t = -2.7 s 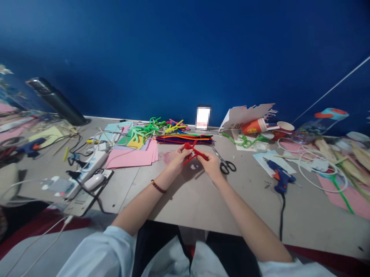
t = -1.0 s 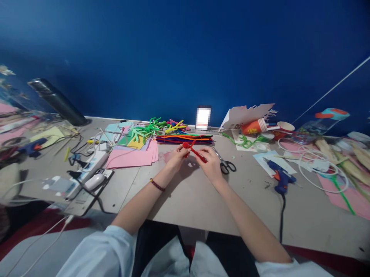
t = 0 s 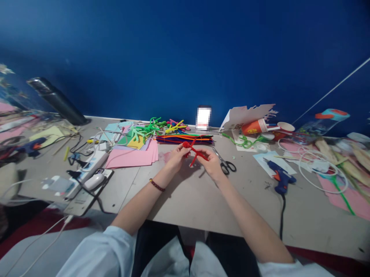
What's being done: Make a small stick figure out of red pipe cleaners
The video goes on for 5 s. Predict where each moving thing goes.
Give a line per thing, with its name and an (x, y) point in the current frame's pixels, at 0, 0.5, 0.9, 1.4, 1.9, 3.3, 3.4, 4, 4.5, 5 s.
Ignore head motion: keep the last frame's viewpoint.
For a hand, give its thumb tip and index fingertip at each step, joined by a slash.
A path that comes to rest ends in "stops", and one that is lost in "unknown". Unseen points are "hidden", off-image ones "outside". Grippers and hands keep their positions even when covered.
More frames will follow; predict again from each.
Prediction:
right hand: (197, 156)/(196, 151) (199, 152)/(199, 154) (200, 151)/(204, 151) (203, 148)/(199, 153) (196, 157)/(194, 154) (197, 155)/(195, 152) (198, 154)/(196, 152) (200, 152)/(200, 152) (200, 156)/(199, 154) (199, 154)/(200, 152)

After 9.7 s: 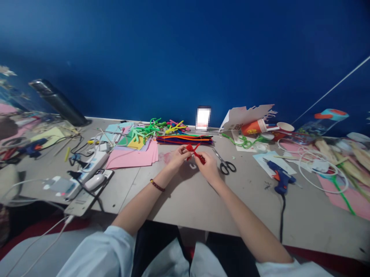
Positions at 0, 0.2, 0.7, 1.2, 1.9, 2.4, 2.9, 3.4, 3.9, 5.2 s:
red pipe cleaner stick figure: (195, 153) (195, 153) (197, 159) (199, 167) (199, 152) (195, 152) (197, 159) (198, 161) (195, 158) (196, 154)
left hand: (194, 153)/(191, 150) (195, 154)/(191, 150) (195, 154)/(192, 152) (195, 160)/(194, 159) (199, 155)/(196, 155) (198, 153)/(196, 153) (197, 155)/(196, 156) (196, 157)/(198, 158) (195, 153)/(195, 153) (196, 153)/(199, 150)
right hand: (196, 156)/(195, 157) (198, 156)/(195, 157) (198, 158)/(195, 157) (199, 166)/(195, 166) (200, 156)/(200, 156) (198, 157)/(197, 159) (197, 159)/(196, 159) (196, 160)/(196, 160) (197, 155)/(194, 155) (197, 155)/(196, 155)

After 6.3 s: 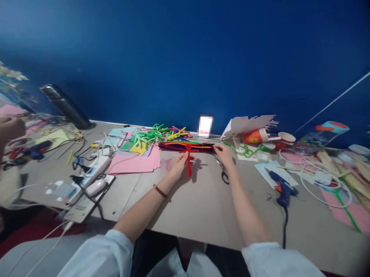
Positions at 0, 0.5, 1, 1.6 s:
red pipe cleaner stick figure: (189, 159) (193, 159) (197, 148) (196, 149)
left hand: (189, 152)/(192, 157) (195, 152)/(197, 157) (198, 147)/(198, 151) (196, 148)/(197, 151)

